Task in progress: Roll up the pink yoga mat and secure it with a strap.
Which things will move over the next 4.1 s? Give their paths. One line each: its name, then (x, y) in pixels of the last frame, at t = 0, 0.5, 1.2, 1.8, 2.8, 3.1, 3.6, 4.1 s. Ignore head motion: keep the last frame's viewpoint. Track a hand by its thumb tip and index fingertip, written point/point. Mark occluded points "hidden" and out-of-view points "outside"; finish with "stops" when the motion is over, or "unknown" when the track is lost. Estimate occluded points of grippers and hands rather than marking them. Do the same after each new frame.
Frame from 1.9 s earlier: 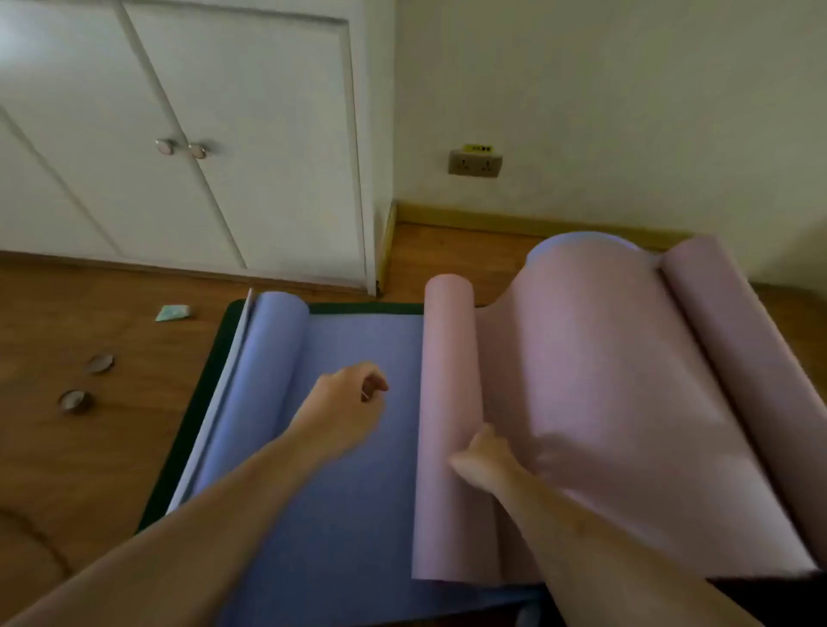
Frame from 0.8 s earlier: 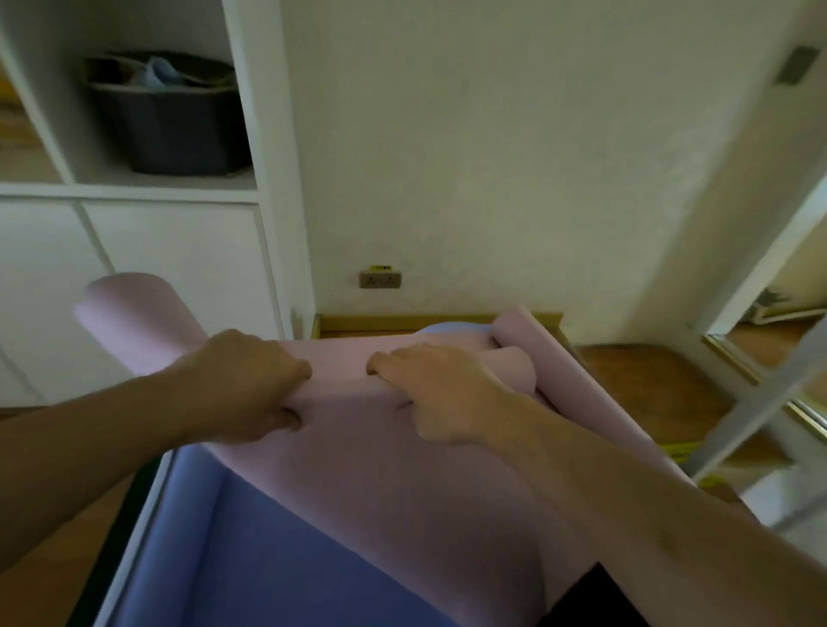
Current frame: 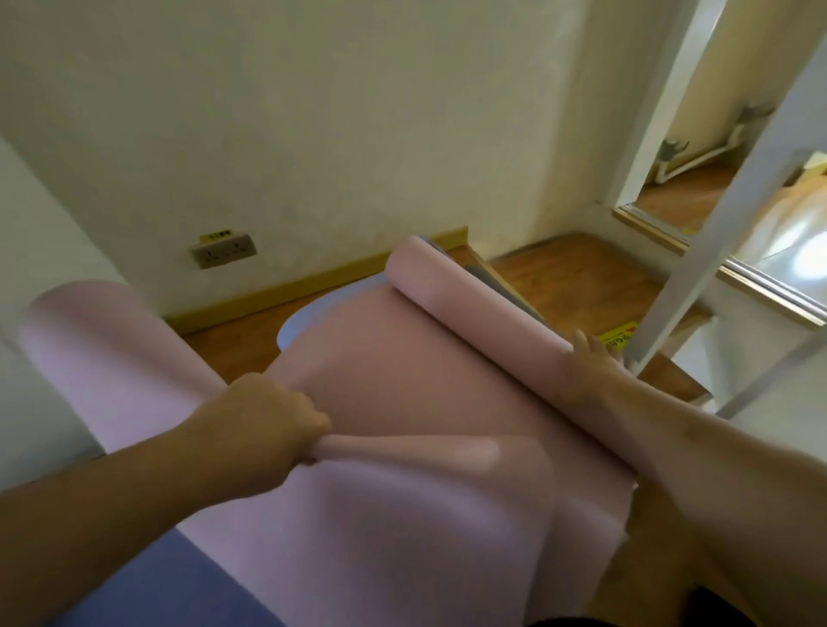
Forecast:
pink yoga mat: (394, 446) (384, 454) outside outside outside outside outside outside
left hand: (323, 456)/(319, 442) (293, 483)/(285, 457) outside outside outside outside outside outside
right hand: (547, 393)/(579, 339) (537, 353)/(528, 322) outside outside outside outside outside outside

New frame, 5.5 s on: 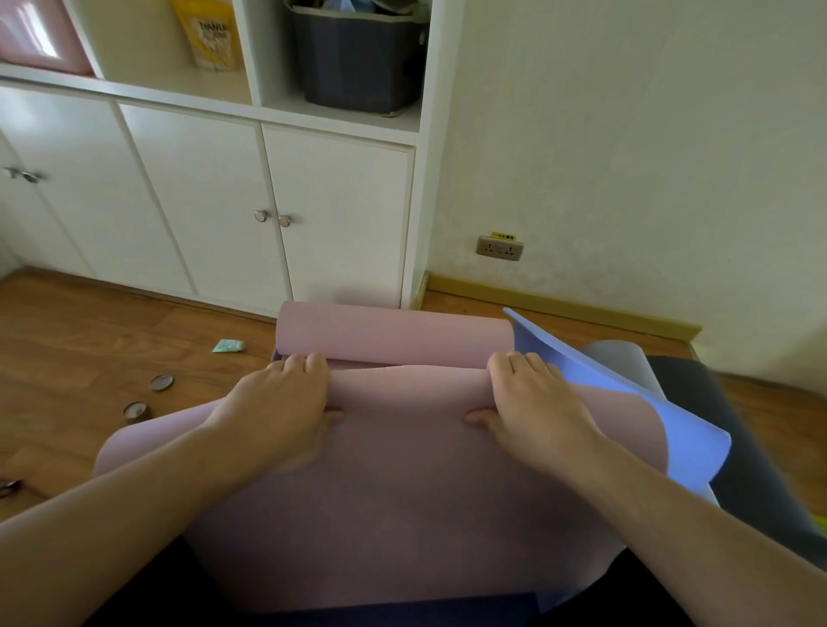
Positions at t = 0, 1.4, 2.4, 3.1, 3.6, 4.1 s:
left hand: (352, 401)/(324, 374) (345, 433)/(315, 411) (343, 430)/(322, 426) (357, 442)/(333, 424) (366, 469)/(342, 439) (371, 456)/(345, 438)
right hand: (461, 408)/(496, 385) (474, 429)/(476, 402) (485, 431)/(480, 424) (454, 446)/(475, 428) (457, 455)/(469, 432) (453, 447)/(476, 436)

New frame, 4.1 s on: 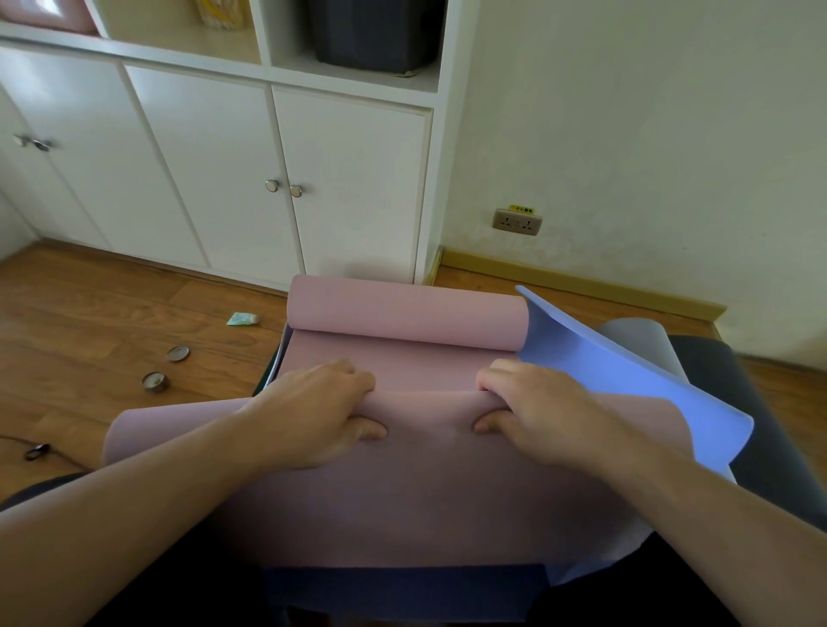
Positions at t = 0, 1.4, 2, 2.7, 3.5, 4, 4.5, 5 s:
pink yoga mat: (407, 427) (412, 427) (414, 424) (419, 398) (419, 409) (421, 405) stops
left hand: (386, 427)/(360, 409) (387, 443)/(376, 419) (397, 450)/(384, 416) (402, 424)/(390, 377) (406, 439)/(394, 395) (416, 433)/(402, 394) (409, 456)/(401, 400) (423, 430)/(408, 395)
right hand: (470, 420)/(495, 410) (464, 448)/(475, 420) (458, 457)/(474, 421) (454, 431)/(470, 387) (449, 454)/(463, 407) (448, 441)/(458, 403) (451, 468)/(457, 408) (447, 434)/(450, 396)

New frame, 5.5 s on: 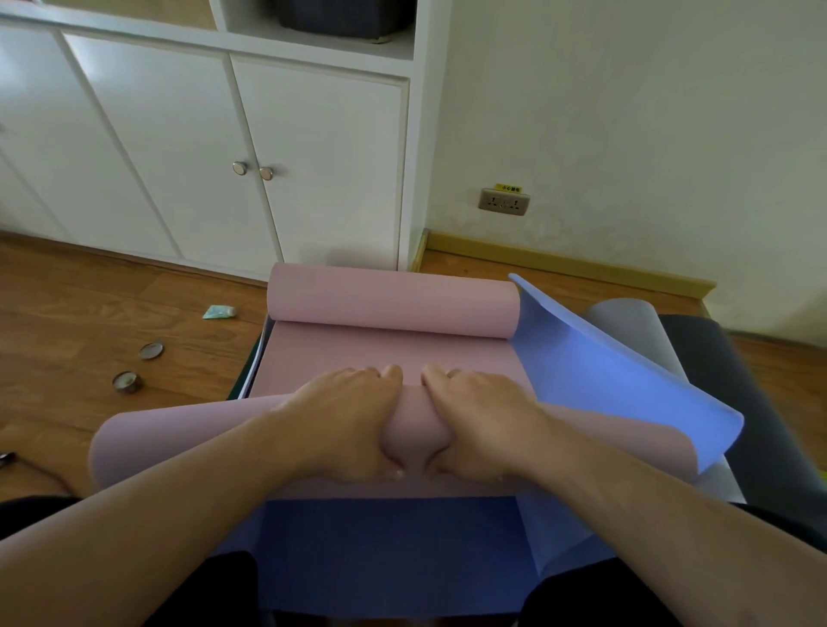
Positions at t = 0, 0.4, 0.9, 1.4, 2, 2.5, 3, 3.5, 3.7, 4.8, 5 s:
left hand: (401, 466)/(388, 403) (409, 440)/(385, 406) (388, 438)/(382, 395) (387, 434)/(378, 395) (379, 431)/(377, 394) (383, 428)/(379, 387) (388, 443)/(388, 391) (381, 436)/(381, 385) (373, 439)/(371, 399) (381, 439)/(384, 396) (379, 436)/(386, 389)
right hand: (432, 470)/(440, 403) (427, 438)/(437, 402) (439, 452)/(434, 393) (446, 443)/(444, 407) (444, 432)/(445, 400) (454, 431)/(451, 397) (456, 436)/(447, 403) (445, 437)/(446, 399) (432, 452)/(431, 390) (433, 447)/(427, 388) (442, 441)/(443, 395)

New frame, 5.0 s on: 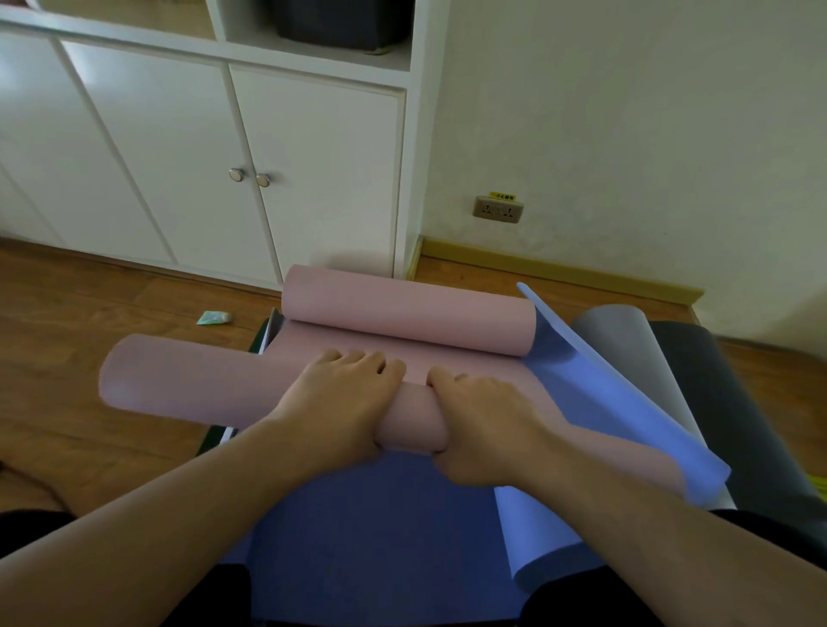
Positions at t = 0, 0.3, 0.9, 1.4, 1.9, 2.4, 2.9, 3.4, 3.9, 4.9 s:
pink yoga mat: (408, 394) (404, 401) (410, 403) (406, 410) stops
left hand: (376, 442)/(383, 395) (386, 457)/(388, 400) (384, 461)/(385, 405) (379, 471)/(381, 403) (385, 468)/(383, 396) (390, 468)/(385, 400) (394, 456)/(393, 384) (399, 464)/(398, 399) (402, 449)/(401, 383) (406, 446)/(405, 376)
right hand: (439, 447)/(440, 401) (436, 453)/(430, 395) (443, 446)/(440, 398) (437, 464)/(438, 408) (433, 464)/(430, 388) (432, 467)/(428, 392) (427, 470)/(428, 397) stops

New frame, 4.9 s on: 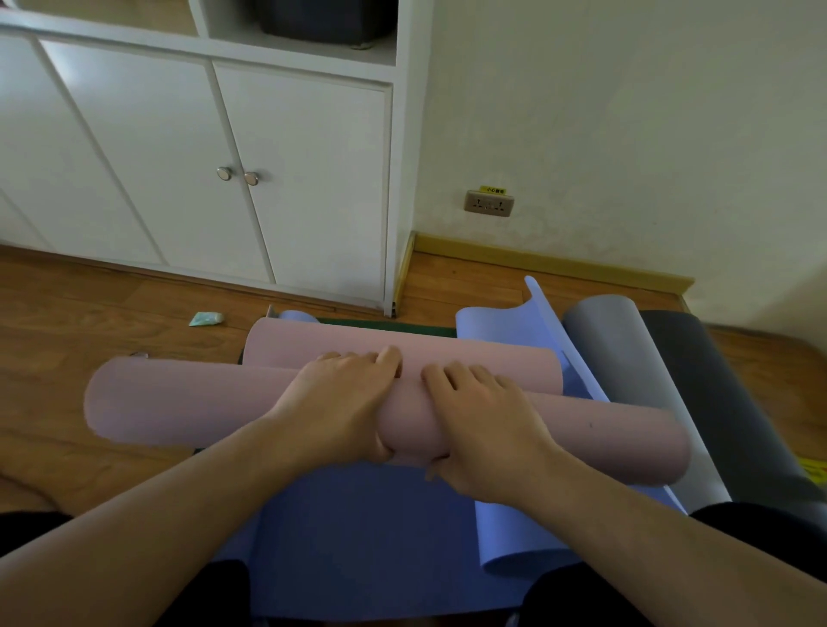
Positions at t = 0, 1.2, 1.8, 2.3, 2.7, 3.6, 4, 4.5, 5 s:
pink yoga mat: (403, 407) (407, 421) (408, 422) (407, 424) (407, 421) (411, 431) stops
left hand: (400, 439)/(398, 370) (404, 452)/(401, 382) (415, 462)/(411, 385) (408, 459)/(401, 388) (405, 447)/(399, 377) (400, 466)/(408, 385) (401, 474)/(405, 396) (402, 469)/(407, 393) (400, 463)/(403, 386)
right hand: (418, 461)/(425, 385) (430, 459)/(430, 397) (426, 458)/(428, 393) (423, 458)/(429, 393) (427, 468)/(430, 384) (434, 459)/(438, 405) (427, 472)/(433, 411) (432, 464)/(436, 407) (431, 457)/(433, 397)

